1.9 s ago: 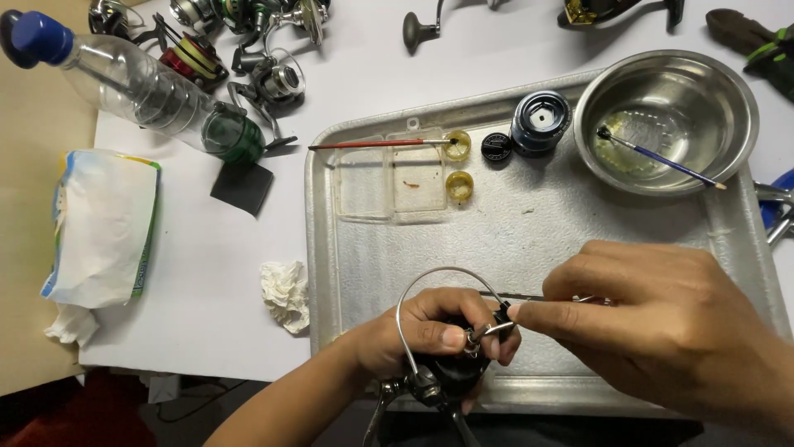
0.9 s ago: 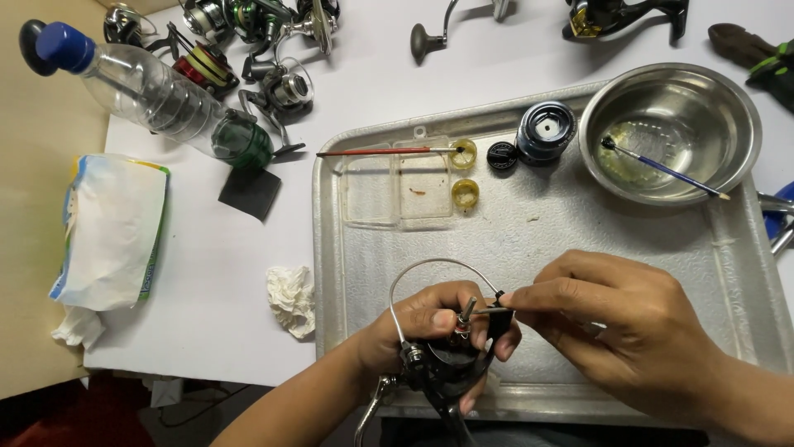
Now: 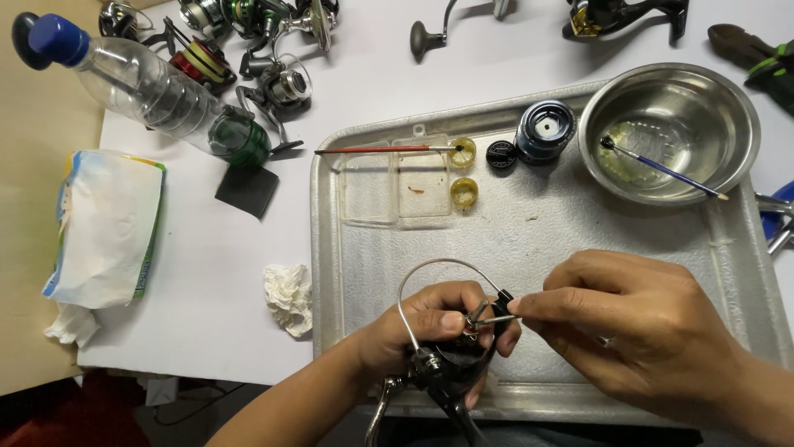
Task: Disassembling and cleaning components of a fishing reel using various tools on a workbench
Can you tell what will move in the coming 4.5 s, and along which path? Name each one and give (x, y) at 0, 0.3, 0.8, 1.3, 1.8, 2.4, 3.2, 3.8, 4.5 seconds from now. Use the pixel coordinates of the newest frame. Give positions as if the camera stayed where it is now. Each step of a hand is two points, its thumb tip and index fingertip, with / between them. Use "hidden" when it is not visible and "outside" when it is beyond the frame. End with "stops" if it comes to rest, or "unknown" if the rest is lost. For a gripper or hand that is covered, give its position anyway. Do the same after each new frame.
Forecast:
black spinning fishing reel: (452, 363) (452, 363) (456, 358) (454, 351) (451, 339) (460, 337) (469, 355) stops
red-handled screwdriver: (506, 318) (506, 318) (510, 310) (508, 306) (514, 277) (507, 284) (511, 307) (509, 303) (507, 296)
left hand: (459, 324)/(477, 341) (459, 321)/(481, 332) (460, 315)/(485, 321) (461, 307)/(479, 314) (451, 286)/(474, 295) (462, 296)/(482, 294) (476, 315)/(494, 316) (477, 314)/(495, 309) (473, 309)/(497, 305)
right hand: (533, 319)/(518, 311) (530, 321)/(516, 312) (536, 317)/(518, 304) (534, 312)/(516, 300) (542, 284)/(523, 272) (535, 296)/(519, 278) (542, 314)/(524, 302) (547, 314)/(521, 296) (535, 312)/(516, 291)

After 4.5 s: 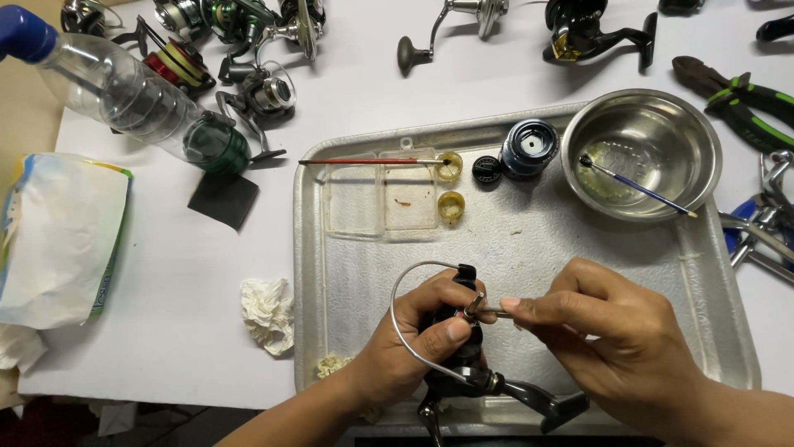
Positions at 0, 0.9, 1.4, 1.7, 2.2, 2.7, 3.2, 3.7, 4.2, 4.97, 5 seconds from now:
black spinning fishing reel: (462, 364) (433, 345) (429, 344) (426, 341) (424, 341) (427, 335) (522, 272) (506, 284) (516, 264) (503, 283) (505, 282)
red-handled screwdriver: (499, 310) (530, 278) (518, 278) (518, 279) (517, 285) (602, 327) stops
left hand: (464, 323)/(486, 318) (407, 282)/(438, 294) (407, 271)/(439, 292) (404, 269)/(439, 292) (402, 269)/(438, 293) (407, 268)/(435, 283) outside/(509, 402) (399, 284)/(375, 290) (456, 375)/(440, 380) (388, 304)/(373, 305) (383, 289)/(369, 289)
right hand: (523, 324)/(505, 304) (551, 293)/(533, 277) (536, 292)/(542, 283) (535, 291)/(541, 280) (532, 290)/(537, 284) (555, 424)/(496, 420) (699, 360)/(665, 407) (631, 367)/(623, 405) (614, 351)/(610, 387) (615, 409)/(606, 425) (618, 409)/(610, 427)

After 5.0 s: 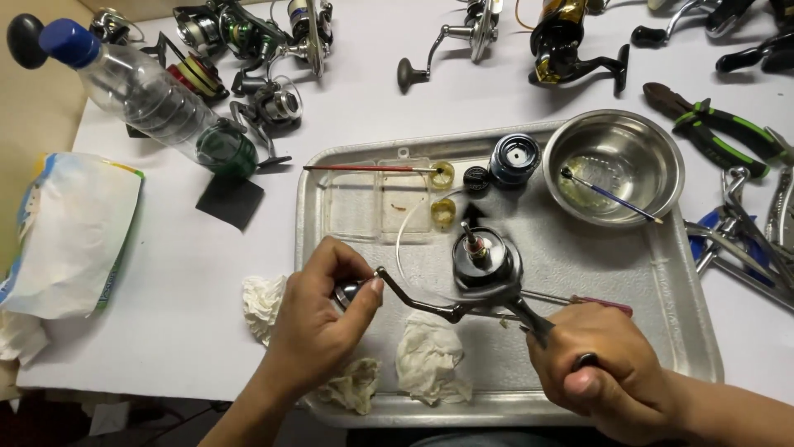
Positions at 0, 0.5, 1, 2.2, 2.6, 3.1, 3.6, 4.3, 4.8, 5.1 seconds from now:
black spinning fishing reel: (486, 273) (486, 275) (451, 326) (432, 285) (438, 287) (439, 288) (440, 290) (437, 286) (428, 292) (424, 296)
left hand: (377, 283)/(365, 283) (437, 418)/(453, 404) (450, 385)/(470, 304) (416, 290)/(454, 302) (411, 288)/(467, 315) (420, 303)/(461, 294) (422, 304)/(462, 305) (435, 326)/(459, 290) (445, 328)/(441, 257) (446, 330)/(441, 261)
right hand: (576, 371)/(575, 398) (590, 371)/(585, 399) (585, 390)/(576, 420) (544, 290)/(529, 294) (554, 270)/(537, 285) (561, 274)/(542, 281) (563, 277)/(542, 284) (562, 280)/(545, 285) (549, 313)/(538, 293) (545, 323)/(535, 302)

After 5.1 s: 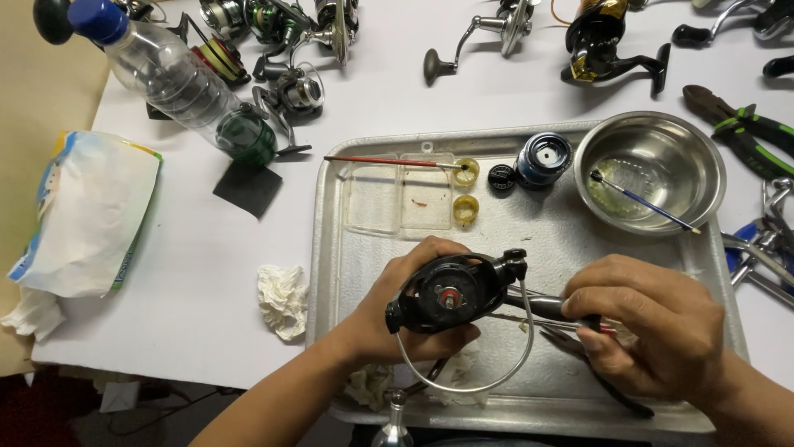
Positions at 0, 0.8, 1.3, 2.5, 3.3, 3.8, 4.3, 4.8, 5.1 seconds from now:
black spinning fishing reel: (453, 296) (466, 284) (468, 281) (463, 278) (447, 273) (433, 256) (436, 251) (428, 233) (440, 226)
left hand: (474, 333)/(472, 260) (444, 283)/(465, 246) (443, 277)/(467, 243) (439, 279)/(455, 242) (428, 264)/(474, 262) (407, 241)/(444, 237) (417, 254)/(429, 219) (382, 222)/(430, 210) (404, 249)/(399, 211)
right hand: (584, 332)/(571, 309) (596, 270)/(574, 281) (599, 269)/(576, 278) (593, 265)/(567, 261) (581, 286)/(567, 262) (537, 316)/(537, 305) (533, 314)/(530, 302) (557, 298)/(549, 290) (548, 307)/(545, 301)

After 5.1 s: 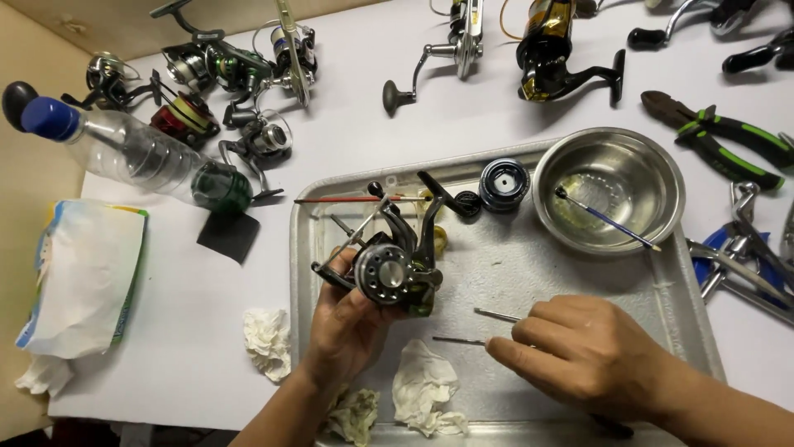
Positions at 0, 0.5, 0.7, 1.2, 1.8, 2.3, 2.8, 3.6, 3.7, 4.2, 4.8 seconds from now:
black spinning fishing reel: (399, 267) (361, 252) (360, 247) (385, 264) (396, 269) (405, 270) (432, 307) (466, 247) (467, 253) (470, 259) (439, 280)
left hand: (364, 295)/(360, 255) (309, 250)/(371, 230) (307, 245)/(370, 227) (345, 285)/(364, 246) (366, 304)/(375, 260) (379, 310)/(389, 242) (407, 359)/(423, 278) (434, 267)/(441, 239) (433, 269)/(450, 225) (451, 339)/(487, 303) (451, 308)/(439, 281)
right hand: (500, 347)/(498, 340) (486, 359)/(485, 348) (483, 355)/(481, 343) (488, 353)/(484, 343) (483, 355)/(481, 344) (496, 341)/(493, 332) (500, 340)/(488, 285) (499, 287)/(529, 261) (505, 291)/(535, 272) (497, 289)/(545, 317) (496, 346)/(519, 338)

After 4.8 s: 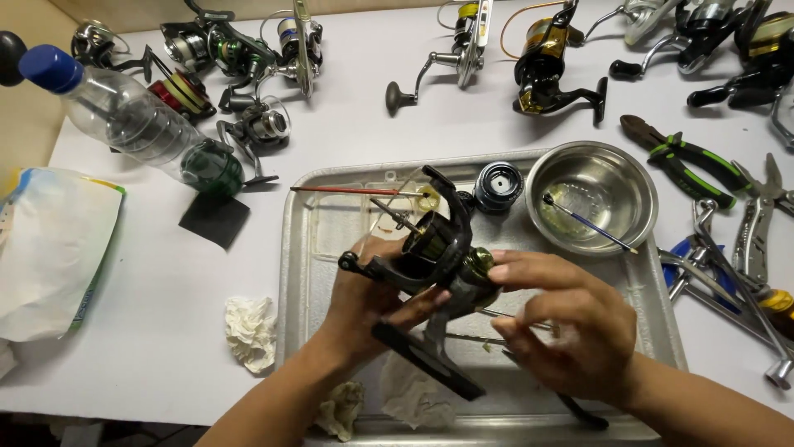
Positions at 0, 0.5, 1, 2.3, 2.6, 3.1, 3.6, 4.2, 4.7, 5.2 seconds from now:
black spinning fishing reel: (442, 267) (454, 283) (449, 279) (452, 274) (446, 267) (435, 253) (434, 253) (349, 250) (265, 280) (269, 316)
small dark reel side cap: (479, 262) hidden hidden hidden (480, 380) (480, 380) (482, 391) hidden hidden (356, 286)
left hand: (452, 294)/(441, 268) (469, 320)/(419, 282) (456, 315)/(427, 270) (457, 312)/(420, 277) (456, 306)/(419, 272) (446, 290)/(401, 261) (448, 286)/(401, 266) (366, 278)/(322, 248) (281, 306)/(265, 294) (280, 348)/(257, 334)
right hand: (499, 326)/(523, 318) (500, 296)/(504, 295) (492, 286)/(494, 286) (490, 286)/(494, 257) (486, 288)/(495, 271) (515, 355)/(513, 341) (495, 401)/(503, 396) (480, 368)/(484, 368) (358, 294)/(367, 294) (364, 290)/(355, 282)

